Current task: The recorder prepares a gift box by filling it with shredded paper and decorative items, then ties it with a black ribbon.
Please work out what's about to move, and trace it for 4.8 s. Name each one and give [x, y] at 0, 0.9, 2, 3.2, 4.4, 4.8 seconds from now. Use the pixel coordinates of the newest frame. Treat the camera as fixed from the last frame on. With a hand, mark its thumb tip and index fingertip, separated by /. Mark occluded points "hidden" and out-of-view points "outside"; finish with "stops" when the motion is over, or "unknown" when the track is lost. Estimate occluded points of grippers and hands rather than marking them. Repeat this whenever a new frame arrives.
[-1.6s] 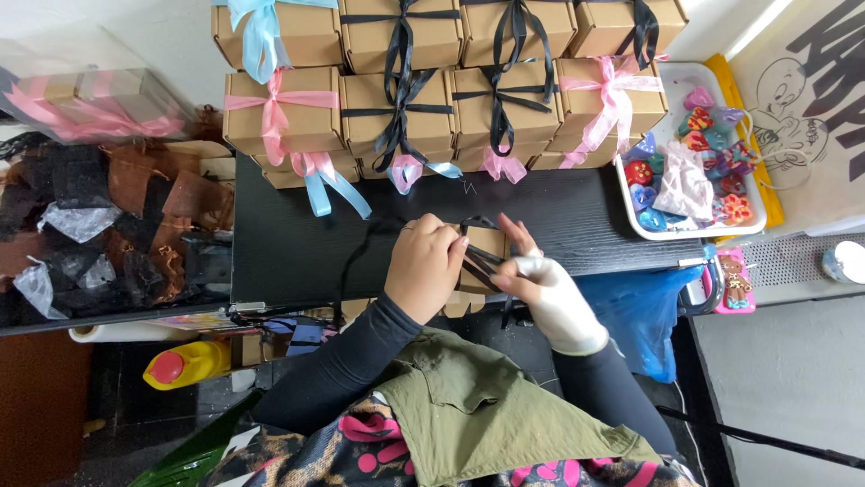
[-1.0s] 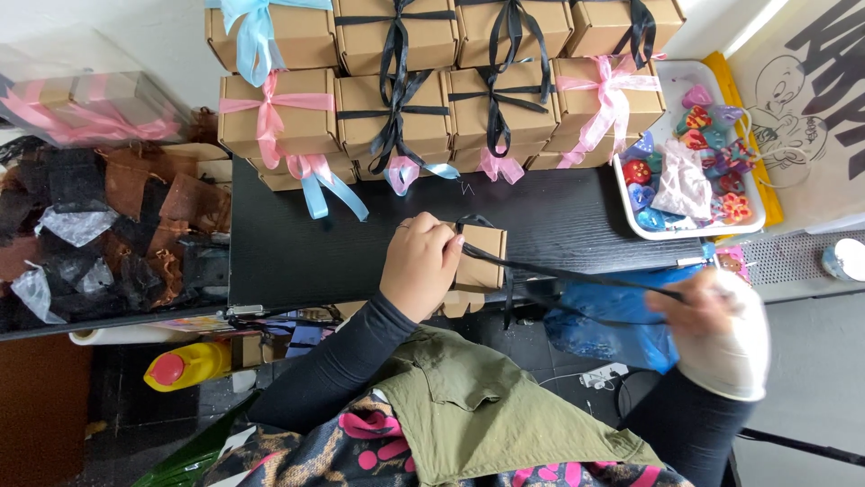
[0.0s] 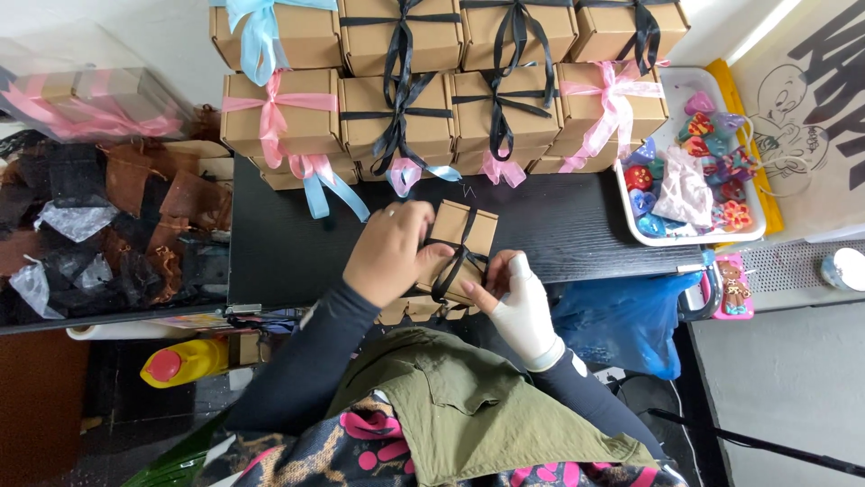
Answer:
closed cardboard gift box: [457, 252] [456, 257] [454, 262] [458, 262] [450, 259] [450, 269]
black ribbon: [461, 252] [459, 257] [445, 264] [453, 257] [464, 262] [464, 270]
left hand: [456, 256]/[426, 218] [413, 253]/[405, 261] [376, 290]/[392, 302] [452, 258]/[427, 254] [458, 264]/[452, 200] [455, 263]/[468, 262]
right hand: [465, 286]/[491, 273] [475, 261]/[487, 243] [491, 274]/[460, 260] [481, 267]/[471, 258] [461, 284]/[474, 284] [494, 294]/[501, 293]

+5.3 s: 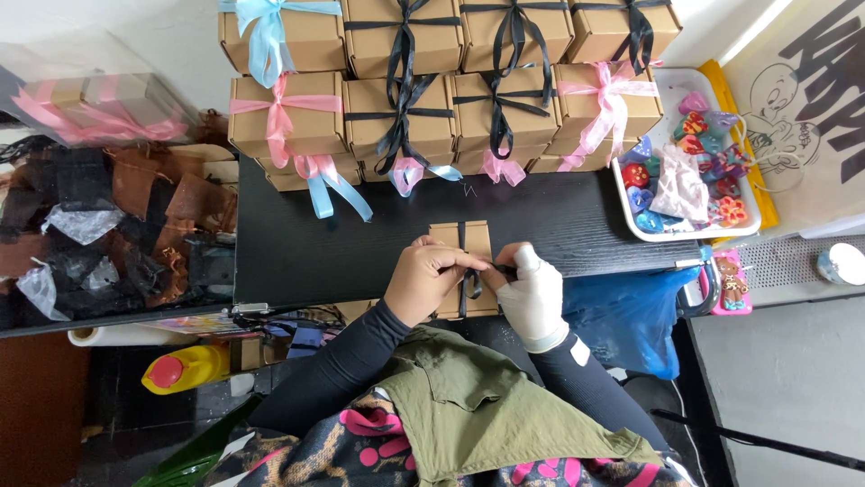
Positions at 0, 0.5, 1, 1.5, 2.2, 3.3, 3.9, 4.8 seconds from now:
closed cardboard gift box: [462, 269] [467, 266] [473, 253] [475, 254] [476, 243] [486, 271] [543, 226] [497, 112]
black ribbon: [472, 272] [474, 259] [475, 253] [478, 254] [481, 242] [490, 269] [551, 224] [511, 104]
left hand: [467, 268]/[482, 266] [470, 266]/[461, 247] [422, 246]/[408, 245] [426, 249]/[420, 248] [429, 253]/[422, 254] [456, 308]/[440, 233] [440, 287]/[430, 206] [373, 314]/[369, 279]
right hand: [481, 268]/[503, 259] [481, 258]/[489, 255] [511, 250]/[519, 255] [542, 246]/[546, 262] [559, 240]/[563, 228] [505, 317]/[497, 243] [566, 267]/[551, 192] [509, 142]/[490, 91]

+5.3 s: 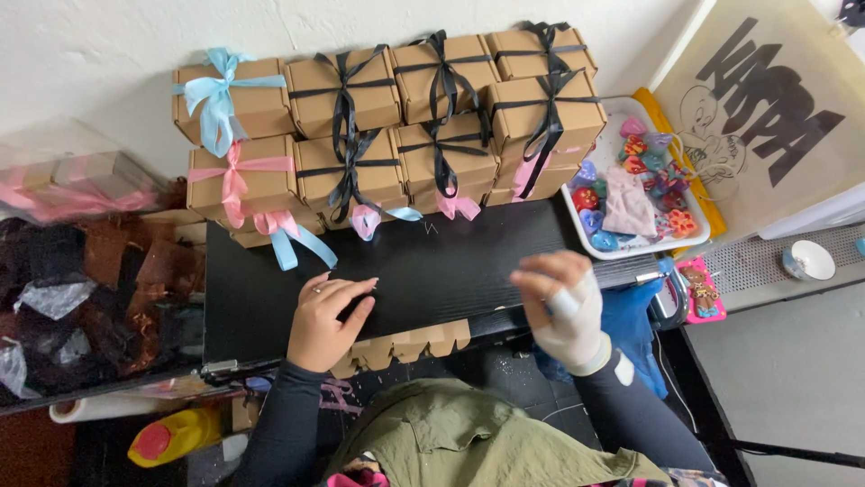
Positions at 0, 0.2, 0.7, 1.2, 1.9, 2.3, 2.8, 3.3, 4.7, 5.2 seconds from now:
open cardboard gift box: hidden hidden hidden hidden [485, 300] [488, 299] [517, 304] [578, 308] [461, 213] [461, 213]
blue plastic bag: [626, 331] [626, 331] [626, 331] [626, 331] [626, 331] [626, 331] [626, 331] [626, 331] [641, 299] [629, 299]
left hand: [371, 300]/[370, 284] [358, 283]/[360, 273] [366, 290]/[366, 272] [373, 289]/[371, 273] [419, 335]/[425, 315] [407, 340]/[413, 303] [415, 342]/[416, 307] [524, 377]/[543, 357] [523, 358]/[533, 355] [547, 346]/[546, 335]
right hand: [522, 282]/[517, 277] [484, 353]/[469, 352] [464, 309]/[468, 296] [492, 293]/[489, 292] [500, 295]/[497, 296] [510, 293]/[503, 295] [553, 300]/[538, 293] [617, 307]/[591, 297] [612, 312]/[614, 323] [578, 284]/[564, 281]

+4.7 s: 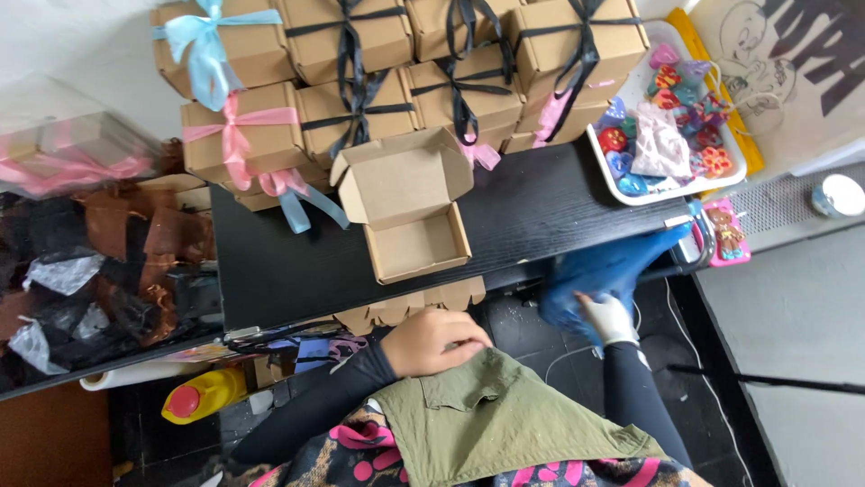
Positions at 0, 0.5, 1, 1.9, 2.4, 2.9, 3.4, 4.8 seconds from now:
blue plastic bag: [595, 277] [572, 282] [576, 281] [586, 277] [575, 273] [569, 271] stops
bunch of black and white shredded paper: hidden hidden hidden [525, 298] [573, 282] [560, 283] [563, 287] [636, 282]
left hand: [475, 347]/[484, 343] [516, 334]/[515, 323] [513, 330]/[512, 328] [514, 310]/[501, 297] [514, 309]/[505, 300] [512, 316]/[503, 306] [515, 311]/[503, 302] [514, 319]/[524, 297]
right hand: [579, 293]/[584, 304] [540, 269]/[527, 267] [510, 318]/[509, 308] [534, 305]/[524, 292] [584, 276]/[571, 274] [584, 269]/[564, 275] [546, 291]/[538, 279] [739, 279]/[646, 287]

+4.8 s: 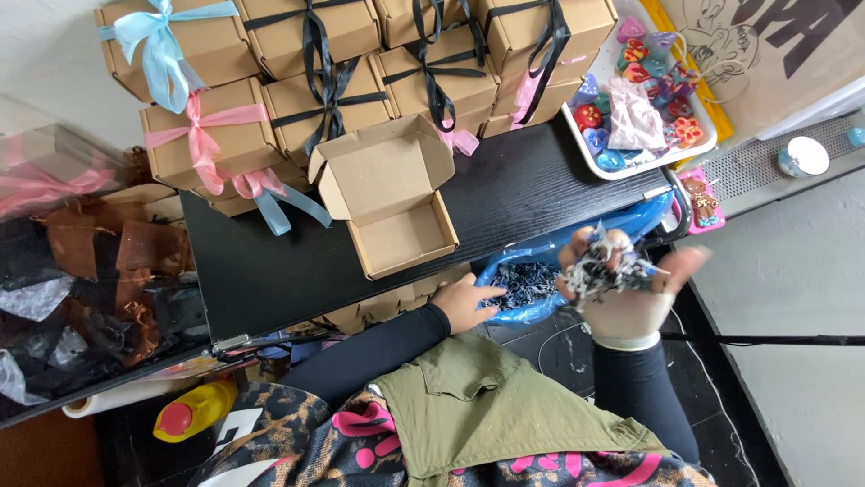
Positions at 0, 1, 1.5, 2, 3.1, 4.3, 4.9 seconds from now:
open cardboard gift box: [393, 207] [393, 207] [393, 207] [393, 207] [382, 212] [373, 207] [373, 207]
blue plastic bag: [545, 266] [580, 267] stops
bunch of black and white shredded paper: [604, 269] [426, 281] [408, 272] [370, 246] [382, 239] stops
pale pink cloth: [632, 115] [632, 115] [632, 115] [632, 115] [632, 115] [626, 97] [642, 114]
left hand: [493, 311]/[502, 288] [419, 235]/[467, 225] [402, 257]/[415, 237] [358, 254]/[341, 239] [390, 288]/[361, 266] [369, 279]/[340, 226] [370, 286]/[341, 228]
right hand: [703, 258]/[615, 273] [404, 367]/[388, 328] [404, 270]/[404, 219] [420, 265]/[430, 236] [416, 297]/[414, 249] [623, 118]/[646, 116] [613, 135]/[618, 117]

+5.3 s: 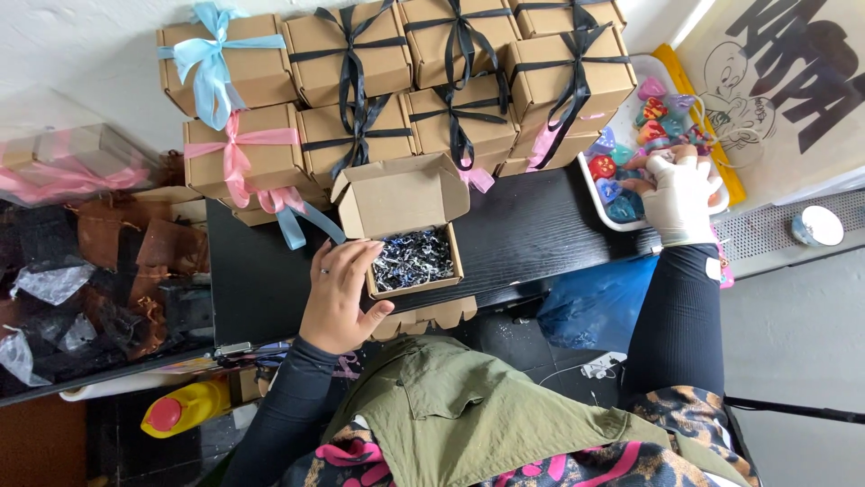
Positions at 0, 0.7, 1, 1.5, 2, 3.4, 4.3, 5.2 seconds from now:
pale pink cloth: [665, 160] [512, 246] [470, 271] [460, 287] [470, 288] [480, 339] hidden [531, 283]
blue resin heart: [624, 207] [475, 270] [458, 300] [448, 305] [445, 295] [456, 319] [326, 280] [315, 283]
multicolored resin trinket: hidden [664, 198] [664, 198] [664, 198] [664, 198] [664, 198] [680, 194] [505, 266]
left hand: [396, 304]/[376, 245] [457, 305]/[454, 252] [441, 295]/[465, 270] [422, 300]/[431, 255] [461, 320]/[436, 254] [469, 341]/[470, 296] [345, 292]/[324, 268] [424, 315]/[419, 277]
right hand: [623, 183]/[639, 176] [492, 285]/[482, 264] [446, 341]/[446, 283] [460, 313]/[467, 289] [461, 299]/[467, 285] [476, 314]/[456, 321] [667, 208]/[683, 169] [507, 290]/[521, 263]

